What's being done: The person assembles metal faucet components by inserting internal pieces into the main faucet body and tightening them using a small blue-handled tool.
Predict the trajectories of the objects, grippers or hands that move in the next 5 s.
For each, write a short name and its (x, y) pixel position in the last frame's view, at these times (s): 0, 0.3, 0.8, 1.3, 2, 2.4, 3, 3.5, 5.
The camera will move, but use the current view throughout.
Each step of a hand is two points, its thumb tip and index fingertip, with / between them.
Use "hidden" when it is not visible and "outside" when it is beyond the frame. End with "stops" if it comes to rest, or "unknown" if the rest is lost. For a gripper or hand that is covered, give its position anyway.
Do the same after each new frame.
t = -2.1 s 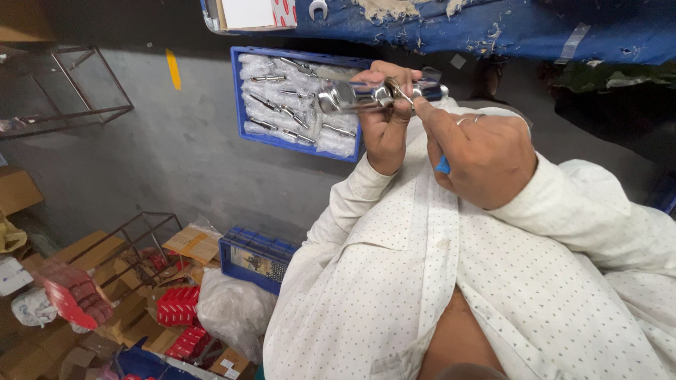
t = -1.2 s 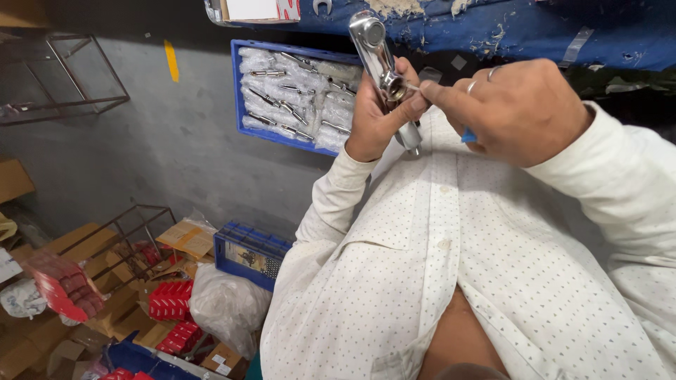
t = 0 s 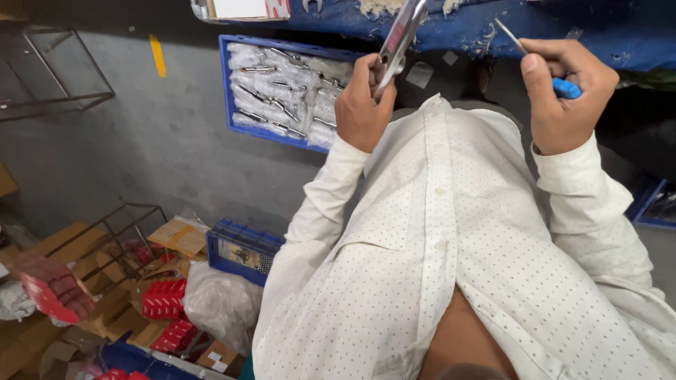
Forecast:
chrome faucet body: (392, 55) (414, 54) (392, 69) (407, 77) (409, 73) (407, 68) (384, 58) (391, 66) (418, 68)
small blue-handled tool: (539, 65) (543, 66) (509, 74) (441, 111) (436, 100) (429, 107) (416, 105) (427, 101) (446, 95)
left hand: (390, 78)/(380, 53) (398, 67)/(398, 45) (403, 89)/(412, 57) (421, 94)/(429, 78) (423, 84)/(429, 76) (421, 81)/(428, 73) (401, 74)/(403, 71) (409, 80)/(403, 78) (436, 84)/(430, 69)
right hand: (526, 52)/(524, 42) (534, 59)/(532, 48) (504, 69)/(500, 61) (431, 98)/(434, 83) (439, 104)/(437, 84) (440, 112)/(433, 78) (421, 94)/(421, 73) (436, 110)/(427, 87) (448, 95)/(449, 80)

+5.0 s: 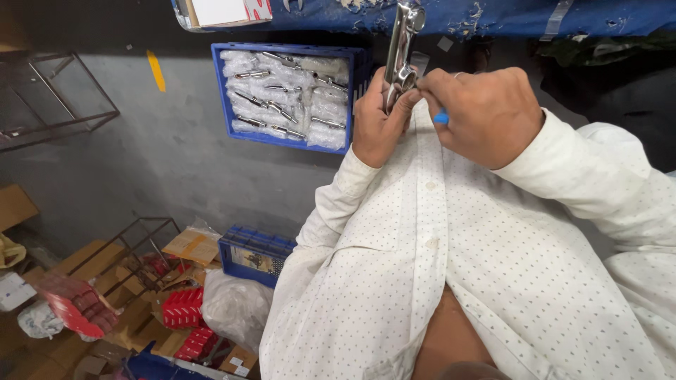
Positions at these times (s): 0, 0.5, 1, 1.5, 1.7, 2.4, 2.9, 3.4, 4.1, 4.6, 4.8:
chrome faucet body: (400, 76) (382, 76) (380, 81) (377, 76) (390, 90) (397, 91) (389, 87) (393, 85) (359, 91) (366, 64) (320, 63)
small blue-handled tool: (429, 101) (435, 95) (428, 106) (499, 57) (506, 68) (425, 134) (415, 124) (422, 130) (402, 144) (524, 87) (538, 74)
left hand: (420, 90)/(412, 75) (394, 90)/(391, 69) (386, 96)/(384, 70) (387, 88)/(398, 72) (410, 105)/(413, 97) (420, 108)/(425, 99) (406, 101)/(419, 88) (412, 98)/(422, 78) (396, 86)/(392, 71) (365, 81)/(342, 50) (335, 83)/(313, 74)
right hand: (431, 100)/(430, 86) (419, 99)/(415, 87) (422, 101)/(423, 87) (486, 61)/(478, 61) (499, 68)/(495, 62) (428, 138)/(415, 114) (430, 140)/(406, 106) (416, 130)/(406, 104) (392, 152)/(382, 120) (513, 81)/(503, 66) (530, 67)/(522, 53)

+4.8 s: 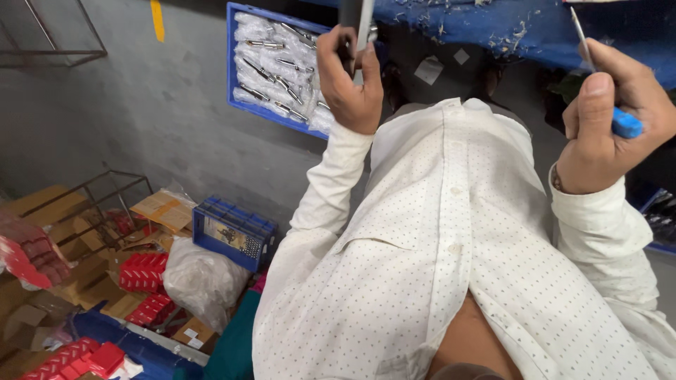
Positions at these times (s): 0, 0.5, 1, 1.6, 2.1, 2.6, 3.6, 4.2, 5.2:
chrome faucet body: (357, 27) (381, 42) (394, 61) (406, 77) (404, 68) (396, 89) (403, 73) (399, 81) (415, 63)
small blue-handled tool: (598, 82) (535, 80) (484, 107) (476, 118) (505, 112) (474, 124) (461, 120) (492, 102) (471, 100)
left hand: (368, 53)/(347, 38) (374, 63)/(369, 49) (422, 72)/(423, 77) (436, 87)/(438, 83) (439, 97)/(433, 82) (448, 103)/(427, 85) (446, 86)/(434, 85) (448, 96)/(433, 85) (443, 71)/(442, 88)
right hand: (593, 73)/(583, 56) (529, 71)/(519, 61) (471, 105)/(467, 89) (462, 118)/(454, 101) (486, 109)/(478, 91) (465, 127)/(457, 108) (474, 118)/(458, 89) (476, 109)/(468, 101) (484, 100)/(470, 69)

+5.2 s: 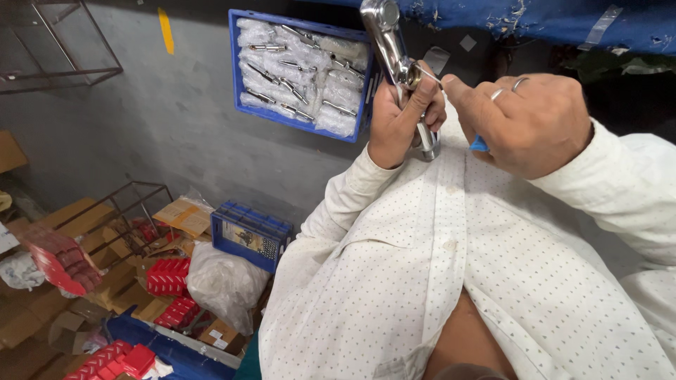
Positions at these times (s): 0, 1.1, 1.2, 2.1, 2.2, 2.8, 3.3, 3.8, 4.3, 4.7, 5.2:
chrome faucet body: (401, 74) (398, 84) (397, 93) (388, 79) (387, 81) (407, 69) (419, 73) (409, 68) (405, 74) (345, 61) (336, 55)
small blue-handled tool: (457, 108) (473, 118) (479, 119) (432, 119) (461, 106) (481, 104) (458, 105) (451, 101) (459, 89) (560, 67) (547, 70)
left hand: (429, 80)/(430, 96) (442, 113)/(424, 100) (445, 122)/(425, 103) (416, 92)/(408, 85) (413, 100)/(406, 76) (422, 79)/(429, 51) (433, 82)/(438, 73) (429, 81)/(436, 74) (426, 86)/(435, 81) (357, 72)/(332, 44) (352, 77)/(331, 63)
right hand: (470, 106)/(454, 78) (465, 125)/(461, 108) (467, 123)/(462, 108) (434, 126)/(427, 99) (446, 106)/(439, 90) (474, 100)/(469, 85) (451, 106)/(447, 87) (439, 101)/(437, 84) (451, 90)/(438, 93) (555, 55)/(549, 55) (540, 62)/(530, 66)

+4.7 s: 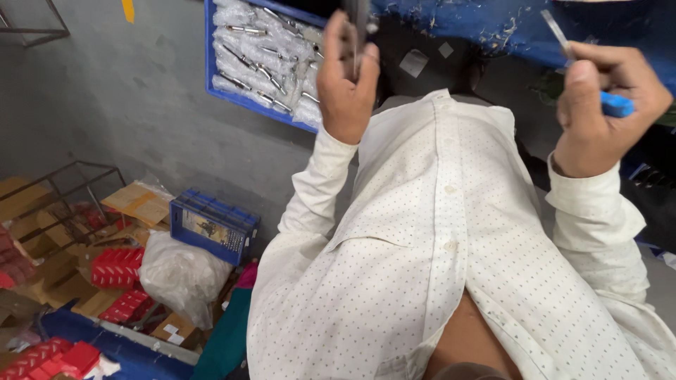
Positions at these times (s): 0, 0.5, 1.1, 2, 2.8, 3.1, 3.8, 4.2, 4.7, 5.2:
chrome faucet body: (356, 37) (343, 30) (426, 78) (455, 81) (461, 70) (462, 62) (446, 48) (443, 52) (437, 60) (426, 59)
small blue-handled tool: (581, 70) (564, 71) (522, 72) (493, 26) (494, 20) (501, 4) outside outside (523, 5) (483, 93)
left hand: (367, 51)/(345, 17) (358, 56)/(337, 39) (434, 95)/(455, 80) (450, 98)/(465, 104) (433, 65)/(459, 69) (424, 52)/(437, 63) (412, 39)/(452, 65) (414, 46)/(461, 72) (419, 69)/(449, 70) (418, 77)/(431, 38)
right hand: (580, 56)/(571, 56) (559, 62)/(547, 66) (520, 71)/(512, 64) (513, 36)/(490, 38) (534, 26)/(500, 33) (544, 8)/(504, 14) outside outside (507, 16)/outside (486, 84)/(467, 60)

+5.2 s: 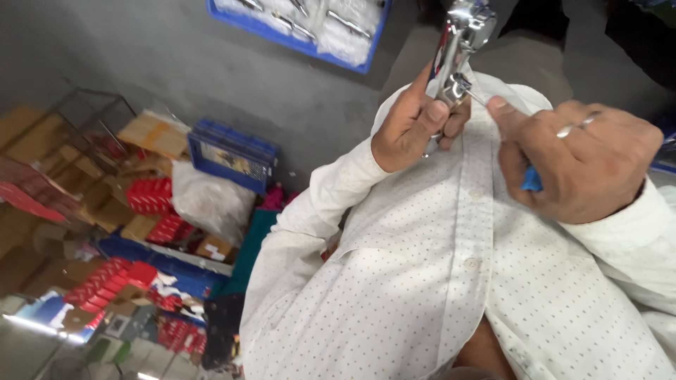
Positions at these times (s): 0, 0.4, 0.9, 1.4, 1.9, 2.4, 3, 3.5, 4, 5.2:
chrome faucet body: (449, 80) (422, 70) (437, 27) (443, 31) (450, 37) (466, 38) (462, 44) (456, 36) (466, 31) (518, 60)
small blue-handled tool: (509, 141) (491, 148) (519, 105) (536, 78) (525, 105) (539, 90) (540, 103) (527, 89) (527, 111) (622, 25)
left hand: (437, 107)/(457, 49) (415, 101)/(440, 72) (442, 80)/(448, 26) (449, 84)/(442, 36) (468, 87)/(444, 31) (478, 84)/(451, 37) (478, 95)/(457, 43) (472, 86)/(456, 38) (482, 86)/(459, 36) (487, 90)/(520, 70)
right hand: (514, 130)/(498, 101) (483, 133)/(472, 115) (499, 88)/(498, 79) (529, 61)/(513, 44) (498, 96)/(499, 92) (517, 76)/(519, 73) (503, 85)/(505, 81) (505, 76)/(510, 68) (500, 96)/(499, 88) (589, 27)/outside

